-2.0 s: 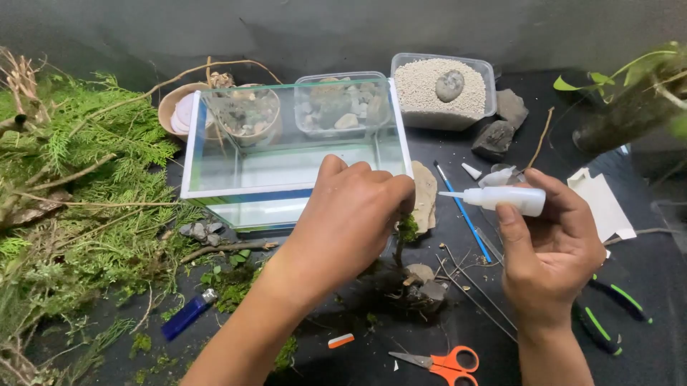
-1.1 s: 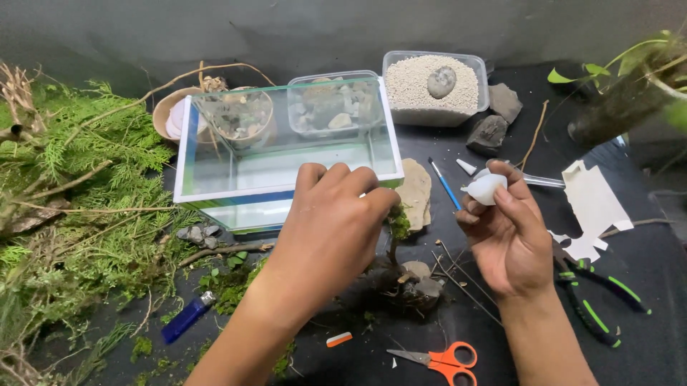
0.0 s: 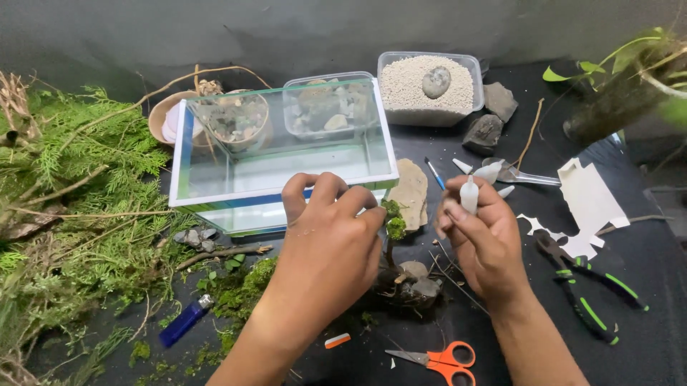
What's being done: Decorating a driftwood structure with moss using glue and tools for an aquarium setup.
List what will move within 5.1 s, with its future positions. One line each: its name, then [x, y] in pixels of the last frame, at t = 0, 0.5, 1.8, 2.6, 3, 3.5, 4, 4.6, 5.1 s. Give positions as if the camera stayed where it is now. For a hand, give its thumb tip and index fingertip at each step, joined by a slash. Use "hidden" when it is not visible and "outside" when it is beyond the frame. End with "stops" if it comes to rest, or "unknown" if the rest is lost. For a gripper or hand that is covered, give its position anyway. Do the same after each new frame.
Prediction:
white glue bottle: [469, 196] [456, 244] [452, 246] [464, 242] [456, 243] [461, 247] [455, 251] [457, 249] [508, 231]
left hand: [373, 229]/[372, 231] [372, 225]/[376, 224] [369, 229]/[371, 224] [366, 227]/[365, 228] [366, 227]/[371, 225] [370, 233]/[362, 239] [229, 213]/[253, 223] [225, 229]/[240, 232] [135, 243]/[147, 235]
right hand: [454, 210]/[450, 188] [432, 244]/[422, 243] [431, 246]/[417, 244] [439, 241]/[426, 237] [432, 243]/[419, 241] [437, 247]/[422, 242] [431, 251]/[417, 247] [431, 252]/[418, 246] [483, 233]/[466, 223]

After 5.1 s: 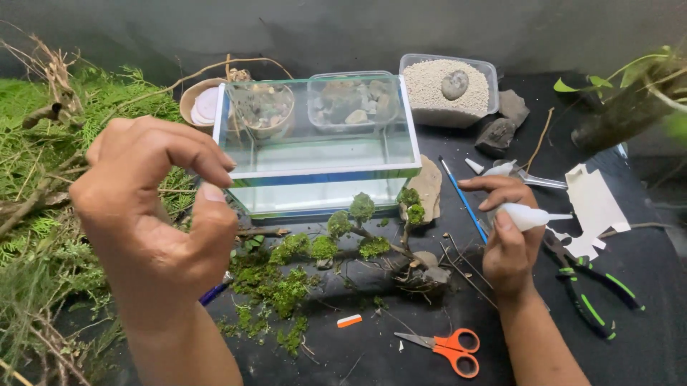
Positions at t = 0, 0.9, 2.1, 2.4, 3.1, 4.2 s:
white glue bottle: [524, 217] [513, 222] [538, 229] [536, 227] [498, 193] [476, 196]
long curved metal tweezers: hidden [469, 274] [469, 274] [469, 274] [469, 274] [542, 311]
left hand: [212, 192]/[221, 187] [366, 191]/[351, 178] [395, 201]/[389, 215] [389, 203]/[386, 206] [266, 255]/[254, 254] [263, 287]/[256, 282]
right hand: [500, 217]/[484, 209] [485, 220]/[472, 219] [513, 222]/[498, 233] [512, 220]/[496, 229] [481, 201]/[484, 189] [545, 329]/[544, 313]

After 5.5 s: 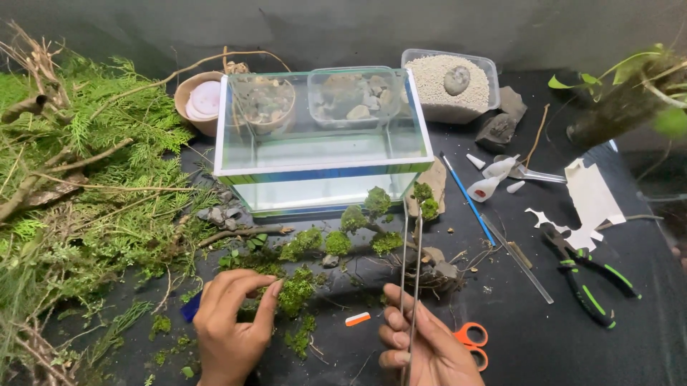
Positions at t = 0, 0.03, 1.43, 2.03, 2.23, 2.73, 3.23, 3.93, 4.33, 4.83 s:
long curved metal tweezers: [409, 300] [410, 300] [461, 294] [532, 306] [544, 311] [532, 285] [503, 258] [457, 239] stops
left hand: [278, 284]/[272, 280] [278, 284]/[272, 280] [277, 284]/[268, 278] [263, 276]/[252, 276] [257, 276]/[243, 276] [272, 282]/[265, 286] [301, 300]/[291, 303] [341, 315]/[330, 316] [311, 302]/[301, 291] [366, 224]/[391, 191]
right hand: [422, 308]/[388, 290] [422, 308]/[388, 289] [463, 354]/[438, 343] [545, 328]/[537, 307] [566, 340]/[551, 313] [547, 322]/[533, 286] [508, 272]/[501, 243] [488, 289]/[491, 248] [441, 303]/[432, 256] [442, 299]/[435, 256]

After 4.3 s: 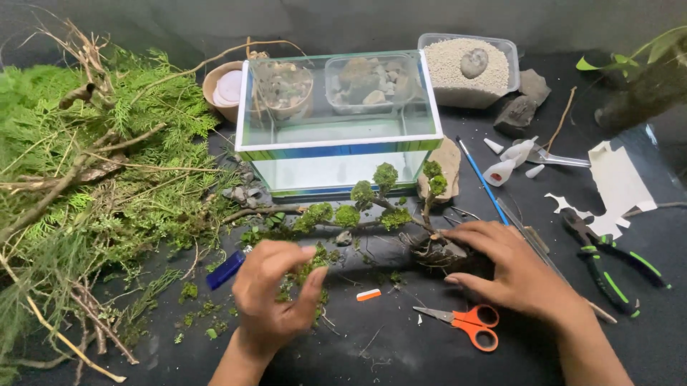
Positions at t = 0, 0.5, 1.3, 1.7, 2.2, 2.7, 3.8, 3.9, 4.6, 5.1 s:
mossy driftwood tree on a rock base: [438, 252] [437, 250] [439, 250] [437, 250] [437, 250] [426, 241] [416, 238] stops
left hand: [320, 266]/[311, 254] [372, 192]/[396, 161] [299, 155]/[301, 158] [325, 280]/[313, 302] [382, 287]/[384, 286] [396, 304]/[385, 302] [412, 319]/[414, 302] [423, 328]/[433, 302] [398, 332]/[398, 316] [285, 295]/[287, 283]
right hand: [450, 281]/[443, 236] [452, 277]/[446, 235] [453, 277]/[447, 233] [455, 275]/[445, 234] [451, 275]/[441, 234] [436, 264]/[427, 224] [432, 261]/[417, 219] [433, 259]/[419, 219] [460, 342]/[458, 306] [471, 331]/[468, 309]

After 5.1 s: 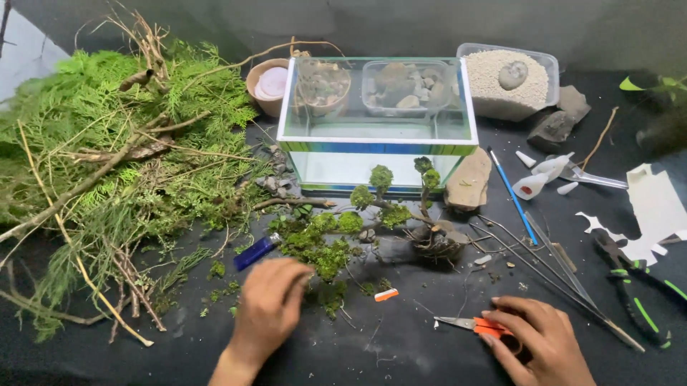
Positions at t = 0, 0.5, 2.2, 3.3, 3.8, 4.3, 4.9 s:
cut-up white and orange cardboard: [657, 210] [657, 210] [609, 353] [457, 331] [432, 302] [419, 320] [453, 277]
orange-handled scissors: [485, 327] [485, 327] [485, 327] hidden outside outside [467, 347]
left hand: [308, 280]/[310, 269] [238, 212]/[221, 217] [219, 323]/[223, 319] [407, 334]/[425, 324] [419, 331]/[408, 313] [413, 346]/[410, 331] [450, 310]/[438, 287]
right hand: [487, 338]/[486, 316] [519, 313]/[533, 309] [656, 343]/[667, 319] [516, 347]/[512, 323] outside/[578, 382] outside [472, 385]/[433, 355]

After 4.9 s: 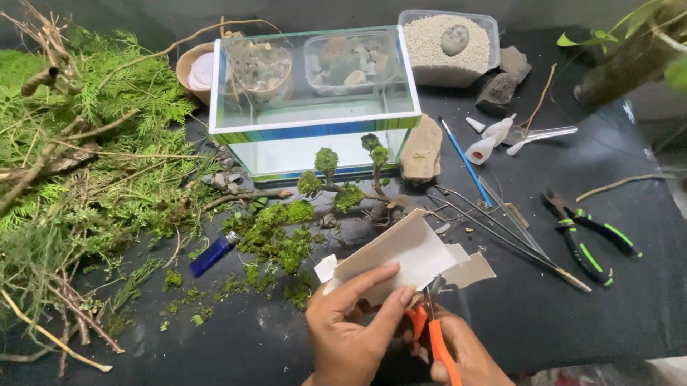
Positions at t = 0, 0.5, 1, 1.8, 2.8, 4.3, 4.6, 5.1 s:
cut-up white and orange cardboard: [406, 257] [407, 261] [410, 257] [431, 262] [462, 280] [434, 261] [421, 258] [424, 248]
orange-handled scissors: [429, 322] [436, 314] [438, 315] [458, 322] [491, 352] hidden [602, 362] [463, 327]
left hand: [406, 290]/[394, 269] [416, 294]/[402, 271] [417, 294]/[406, 269] [426, 298]/[423, 263] [441, 313]/[460, 274] [424, 298]/[419, 252] [413, 292]/[408, 248] [420, 298]/[408, 249]
right hand: [435, 360]/[401, 333] [433, 343]/[375, 305] [433, 347]/[421, 343] [462, 367]/[450, 360] [501, 378]/[512, 384] unknown

